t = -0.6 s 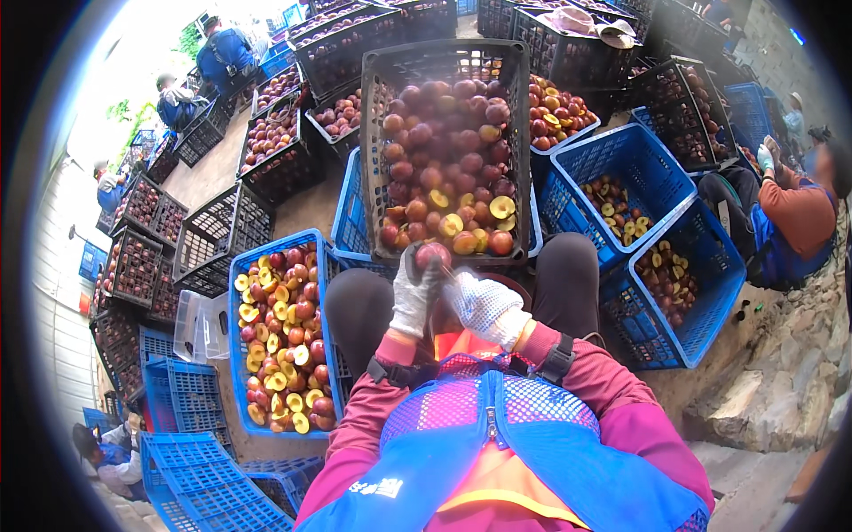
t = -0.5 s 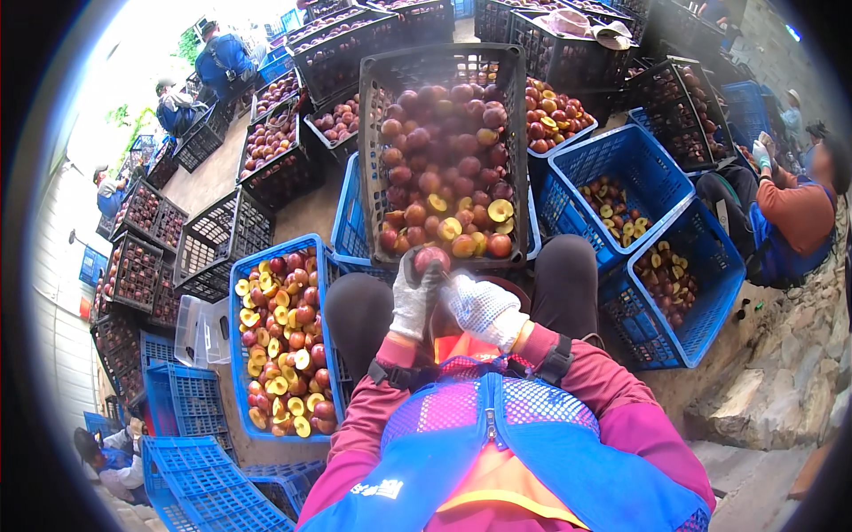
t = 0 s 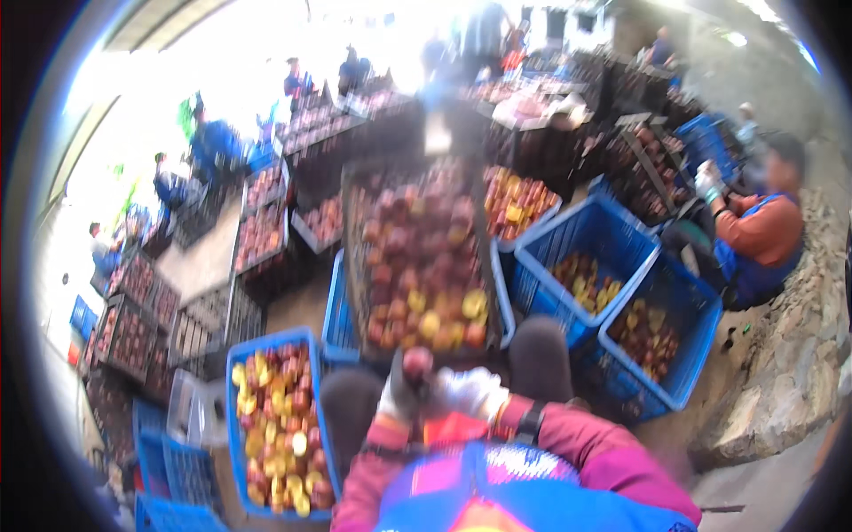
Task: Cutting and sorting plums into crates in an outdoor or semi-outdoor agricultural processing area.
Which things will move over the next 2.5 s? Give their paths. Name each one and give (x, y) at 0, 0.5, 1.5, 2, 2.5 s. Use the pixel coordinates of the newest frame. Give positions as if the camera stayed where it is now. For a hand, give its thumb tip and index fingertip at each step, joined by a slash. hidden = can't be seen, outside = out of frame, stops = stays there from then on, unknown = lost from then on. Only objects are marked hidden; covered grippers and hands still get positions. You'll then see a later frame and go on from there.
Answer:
small paring knife: (433, 379) (430, 381) (419, 366) (415, 348) hidden
left hand: (398, 346)/(418, 361) (396, 345)/(412, 356) (458, 393)/(461, 378) (461, 386)/(466, 363) (433, 368)/(446, 364)
right hand: (442, 390)/(448, 386) (442, 386)/(444, 371) (424, 382)/(439, 375) (423, 376)/(440, 365) (412, 373)/(430, 365)

